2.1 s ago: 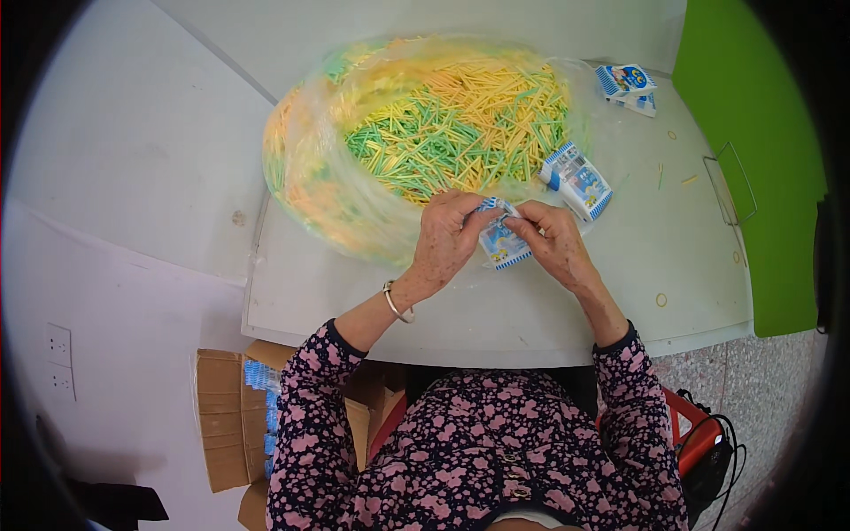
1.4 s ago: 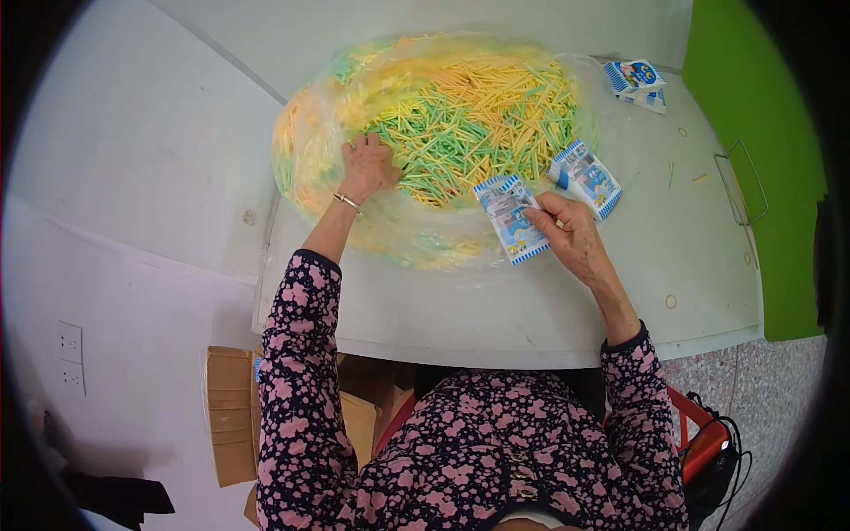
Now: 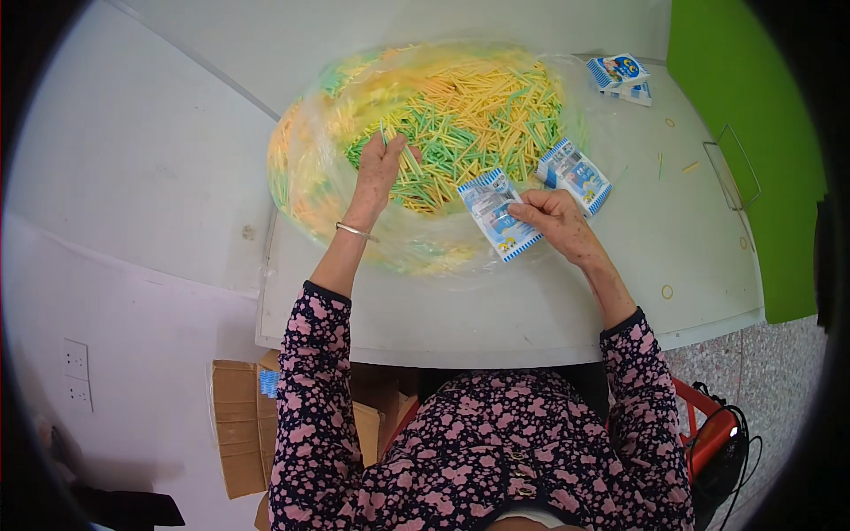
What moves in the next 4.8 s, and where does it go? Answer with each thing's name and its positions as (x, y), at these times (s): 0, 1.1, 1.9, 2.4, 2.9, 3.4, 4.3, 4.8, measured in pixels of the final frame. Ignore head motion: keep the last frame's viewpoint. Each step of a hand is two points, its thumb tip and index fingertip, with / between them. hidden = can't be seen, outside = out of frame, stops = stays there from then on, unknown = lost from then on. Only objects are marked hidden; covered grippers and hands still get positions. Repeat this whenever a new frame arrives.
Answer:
blue and white snack packet: (501, 214) (501, 233) (506, 232) (500, 210) (471, 240) stops
blue and white snack packet: (575, 175) (575, 175) (575, 175) (575, 175) (569, 175) (536, 163) (516, 207) (523, 191)
bunch of mostly yellow sticks: (397, 141) (452, 169) (477, 186) (503, 223) (472, 248) stops
left hand: (403, 138)/(407, 142) (450, 132)/(459, 148) (478, 165)/(495, 174) (486, 201)/(482, 173) (464, 215)/(459, 194) (515, 164)/(507, 151) (479, 174)/(469, 172) (388, 183)/(376, 179)
right hand: (512, 209)/(509, 220) (512, 225)/(509, 236) (512, 223)/(511, 236) (514, 215)/(509, 215) (585, 178)/(598, 167) (555, 181)/(559, 170) (530, 203)/(535, 207) (538, 192)/(547, 206)

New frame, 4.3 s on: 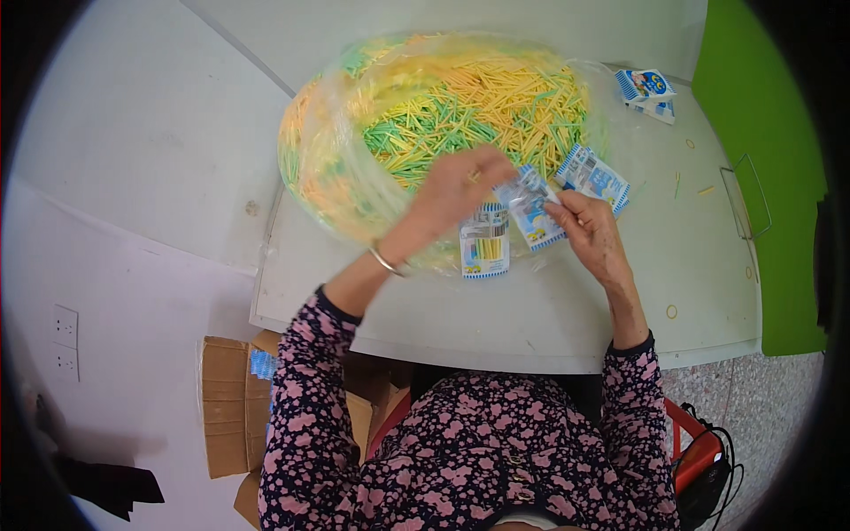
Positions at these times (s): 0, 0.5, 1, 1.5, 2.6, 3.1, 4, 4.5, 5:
blue and white snack packet: (534, 208) (543, 194) (541, 195) (534, 195) (505, 108) (521, 122) (512, 184) (516, 193) (518, 194)
bunch of mostly yellow sticks: hidden hidden hidden hidden (475, 138) (443, 120) (448, 107) (474, 118) (494, 154)
left hand: (501, 171)/(491, 167) (401, 170)/(390, 164) (389, 169)/(390, 161) (403, 169)/(395, 163) (473, 117)/(473, 116) (449, 110)/(459, 117) (454, 83)/(476, 105) (485, 98)/(515, 128) (500, 137)/(516, 138)
right hand: (549, 206)/(553, 211) (559, 196)/(566, 212) (555, 197)/(563, 211) (550, 196)/(555, 212) (504, 113)/(497, 108) (531, 130)/(523, 129) (527, 186)/(525, 197) (529, 199)/(524, 205) (532, 195)/(521, 194)

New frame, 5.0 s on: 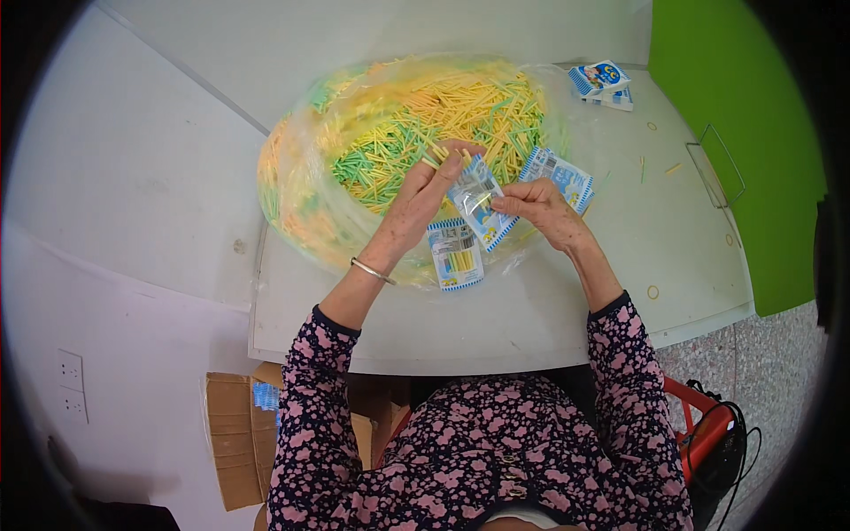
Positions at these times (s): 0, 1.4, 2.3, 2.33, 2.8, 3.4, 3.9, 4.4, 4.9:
blue and white snack packet: (481, 203) (475, 200) (453, 263) stops
blue and white snack packet: (558, 179) (558, 179) (546, 161) (538, 160) (498, 198) (499, 198) (526, 171) (530, 171) (536, 167)
bunch of mostly yellow sticks: (454, 170) (479, 212) (455, 271) stops
left hand: (457, 153)/(474, 151) (476, 181)/(469, 154) (471, 219)/(460, 181) (478, 207)/(465, 169) (489, 194)/(477, 193) (482, 174)/(479, 167) (441, 160)/(448, 146) stops
right hand: (496, 203)/(487, 204) (487, 213)/(478, 207) (562, 167)/(567, 160) (559, 164)/(564, 155) (513, 204)/(522, 202) (518, 199)/(529, 206) (544, 177)/(552, 193) stops

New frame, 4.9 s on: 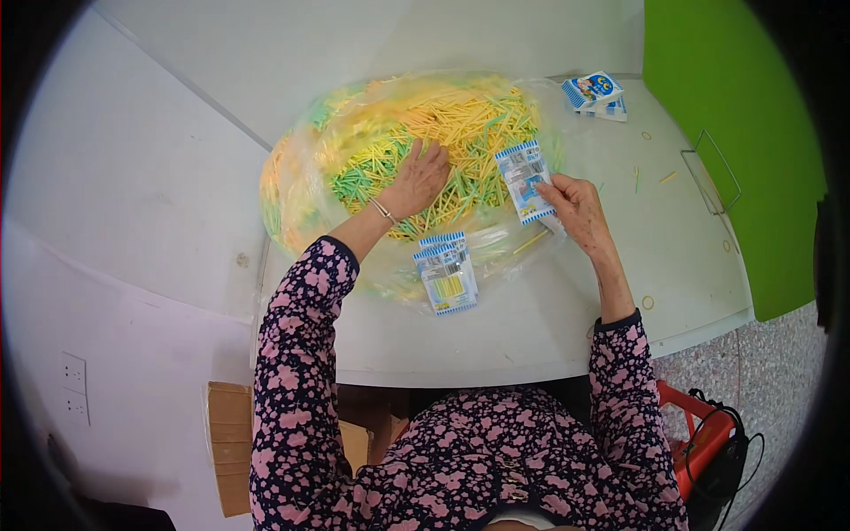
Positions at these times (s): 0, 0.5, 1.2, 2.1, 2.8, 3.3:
blue and white snack packet: (527, 182) (507, 181) (397, 127) (441, 151) (456, 211) (460, 211)
bunch of mostly green sticks: hidden (403, 143) (427, 187) (396, 178) (400, 150) (423, 150)
left hand: (440, 177)/(441, 166) (415, 150)/(413, 151) (436, 161)/(445, 162) (406, 161)/(415, 162) (411, 130)/(418, 131) (437, 141)/(446, 144)
right hand: (542, 187)/(548, 203) (523, 187)/(528, 205) (411, 129)/(404, 133) (460, 149)/(460, 156) (475, 210)/(477, 218) (478, 211)/(475, 218)

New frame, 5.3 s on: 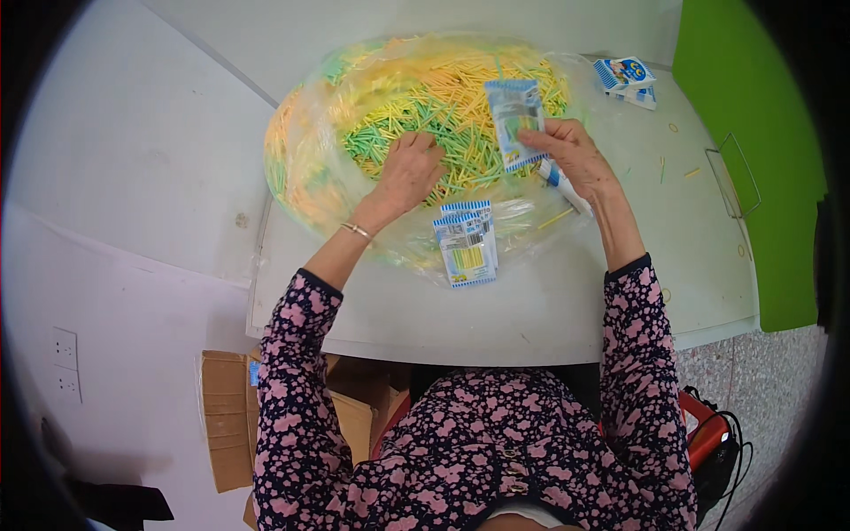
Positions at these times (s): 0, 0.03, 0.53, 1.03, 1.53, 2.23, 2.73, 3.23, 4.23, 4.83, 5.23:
blue and white snack packet: (517, 123) (510, 130) (507, 148) (491, 166) (486, 170) (491, 167) (484, 172) (489, 183) (489, 178) (550, 151) (549, 155)
bunch of mostly green sticks: (519, 127) (513, 134) (509, 153) (495, 171) (492, 176) (492, 175) (490, 179) (491, 194) (491, 186) (551, 156) (549, 161)
left hand: (442, 178)/(442, 163) (443, 173)/(443, 159) (440, 142)/(438, 139) (441, 95)/(432, 68) (448, 101)/(440, 86) (477, 150)/(479, 132) (487, 166)/(471, 120) (493, 174)/(487, 130) (480, 189)/(470, 135) (445, 155)/(444, 145) (480, 178)/(484, 167)
right hand: (523, 136)/(512, 138) (520, 138)/(510, 141) (513, 160)/(509, 162) (497, 178)/(499, 185) (494, 184)/(490, 183) (492, 177)/(496, 188) (491, 190)/(484, 196) (490, 207)/(490, 211) (493, 198)/(486, 193) (550, 167)/(540, 161) (551, 170)/(542, 164)

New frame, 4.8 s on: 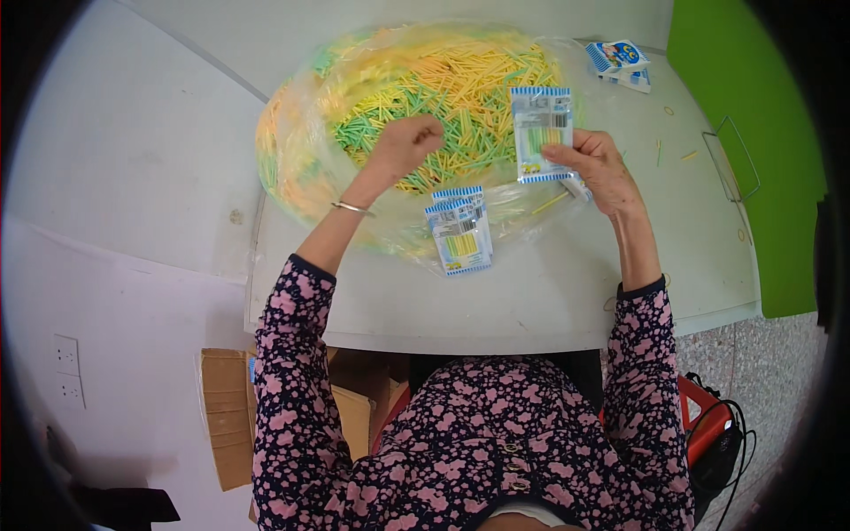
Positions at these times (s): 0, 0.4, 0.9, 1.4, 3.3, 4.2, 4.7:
blue and white snack packet: (543, 134) (542, 138) (531, 152) (510, 177) (471, 235) (467, 246) (467, 246)
blue and white snack packet: (579, 149) (579, 149) (579, 149) (579, 149) (571, 155) (527, 176) (517, 162)
bunch of mostly green sticks: (545, 139) (543, 145) (531, 160) (512, 185) (471, 252) stops
pair of yellow and green sticks: hidden hidden (448, 118) (475, 95) hidden hidden hidden
left hand: (438, 142)/(437, 132) (475, 164)/(478, 153) (442, 118)/(440, 112) (446, 93)/(449, 85) (460, 212)/(459, 188) (508, 163)/(509, 154) (395, 103)/(398, 101)
right hand: (544, 151)/(534, 145) (545, 154)/(537, 149) (533, 167)/(527, 165) (518, 192)/(522, 198) (580, 153)/(589, 147) (528, 176)/(532, 174) (533, 168)/(561, 179)

